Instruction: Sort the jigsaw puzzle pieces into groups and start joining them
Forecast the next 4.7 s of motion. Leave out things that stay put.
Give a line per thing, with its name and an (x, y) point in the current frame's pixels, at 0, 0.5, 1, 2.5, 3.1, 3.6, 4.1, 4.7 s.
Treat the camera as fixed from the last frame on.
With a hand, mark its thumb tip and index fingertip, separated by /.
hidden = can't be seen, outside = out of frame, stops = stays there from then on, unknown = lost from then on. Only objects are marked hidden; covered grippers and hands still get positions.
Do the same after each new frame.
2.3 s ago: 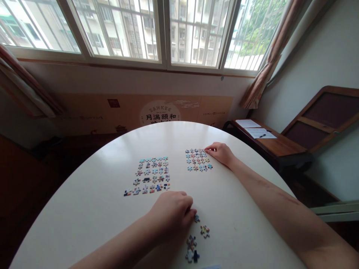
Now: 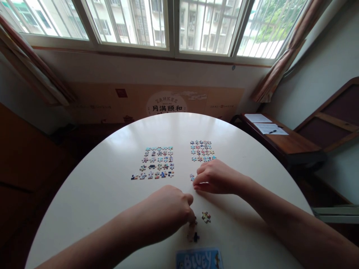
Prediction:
blue-lilac puzzle piece: (192, 177) (194, 170) hidden (195, 167) stops
pinkish multicolored puzzle piece: (194, 223) (192, 193) (192, 191) (202, 175) (200, 167) stops
yellow patterned puzzle piece: (206, 217) (206, 217) (206, 217) (206, 217) (206, 217) (206, 217) (207, 216) (209, 169)
left hand: (185, 215)/(189, 228) (179, 203)/(185, 202) (180, 203)/(188, 195) (185, 204)/(185, 206) (185, 204)/(185, 207) (182, 206)/(183, 208) (183, 205)/(185, 206) (186, 204)/(183, 207)
right hand: (198, 186)/(200, 190) (198, 176)/(197, 180) unknown

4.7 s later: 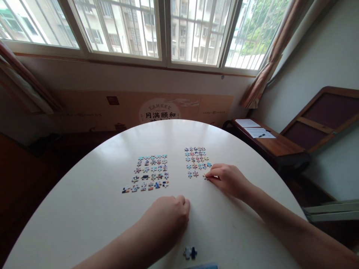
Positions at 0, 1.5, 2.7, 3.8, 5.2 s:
navy and pale blue puzzle piece: (191, 253) (194, 254) (216, 179) (208, 175) (208, 173)
left hand: (183, 216)/(180, 219) (184, 251)/(173, 245) (191, 228)/(176, 239) stops
right hand: (209, 177)/(205, 180) (210, 197)/(206, 201) (220, 179)/(217, 182) (208, 178)/(203, 179) (209, 175)/(205, 178)

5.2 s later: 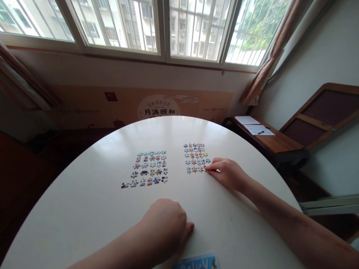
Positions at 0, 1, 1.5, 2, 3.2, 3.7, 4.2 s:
turquoise corner puzzle piece: (164, 152) (164, 152) (164, 152) (164, 152) hidden (185, 177) (193, 188)
left hand: (189, 222)/(174, 231) (190, 221)/(174, 223) (189, 225)/(174, 230) (177, 205)/(166, 211) (169, 155)/(166, 160) (182, 180)/(183, 178) (181, 197)/(191, 186)
right hand: (208, 171)/(204, 173) (221, 148)/(217, 148) (216, 152)/(213, 152) (213, 153)/(215, 149) (217, 151)/(213, 151) (219, 149)/(215, 150) (221, 150)/(217, 149)

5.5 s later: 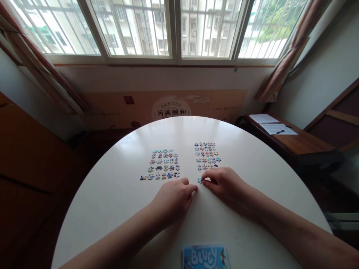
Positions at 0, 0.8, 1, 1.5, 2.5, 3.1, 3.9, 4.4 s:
turquoise edge puzzle piece: (165, 152) (165, 152) (165, 152) (165, 152) (165, 152) (169, 152) (167, 150) (186, 154)
left hand: (192, 195)/(196, 195) (190, 202)/(193, 200) (191, 204)/(194, 201) (189, 188)/(192, 191) (158, 156)/(166, 152) (158, 156)/(168, 153) (157, 155)/(165, 149) (172, 153)/(186, 153)

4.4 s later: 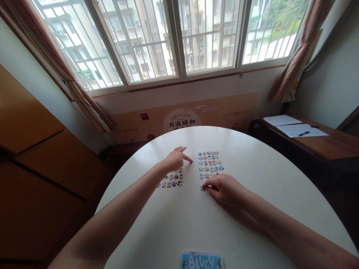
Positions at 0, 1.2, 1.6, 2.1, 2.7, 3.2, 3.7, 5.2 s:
turquoise edge puzzle piece: (191, 162) (202, 197) (204, 193) (204, 193) (204, 195) (203, 192) (203, 192) (208, 192)
left hand: (179, 162)/(191, 161) (202, 199)/(201, 198) (202, 194)/(202, 195) (201, 193)/(201, 194) (201, 194)/(201, 193) (201, 192)/(202, 192) (201, 191)/(202, 194) (202, 196)/(207, 190)

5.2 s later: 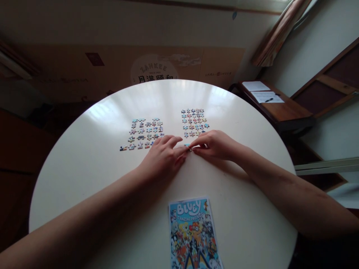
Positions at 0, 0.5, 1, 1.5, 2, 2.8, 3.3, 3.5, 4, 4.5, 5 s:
white patterned puzzle piece: (160, 123) (160, 123) (160, 123) (159, 128) (159, 133) (171, 158) (171, 157) (171, 156) (175, 157) (186, 153) (186, 154)
left hand: (184, 155)/(188, 149) (180, 157)/(185, 151) (179, 160)/(183, 151) (160, 134)/(166, 131) (167, 131)/(163, 126) (169, 161)/(173, 153) (167, 158)/(170, 157) (167, 158)/(169, 156) (172, 157)/(176, 155) (184, 154)/(187, 151) (181, 153)/(184, 152)
right hand: (195, 149)/(189, 150) (193, 150)/(188, 152) (193, 152)/(187, 153) (195, 147)/(189, 149) (194, 144)/(187, 147) (195, 147)/(189, 149) (194, 150)/(188, 152) (194, 150)/(188, 152) (194, 150)/(188, 152) (194, 150)/(189, 153) (195, 156)/(190, 160)

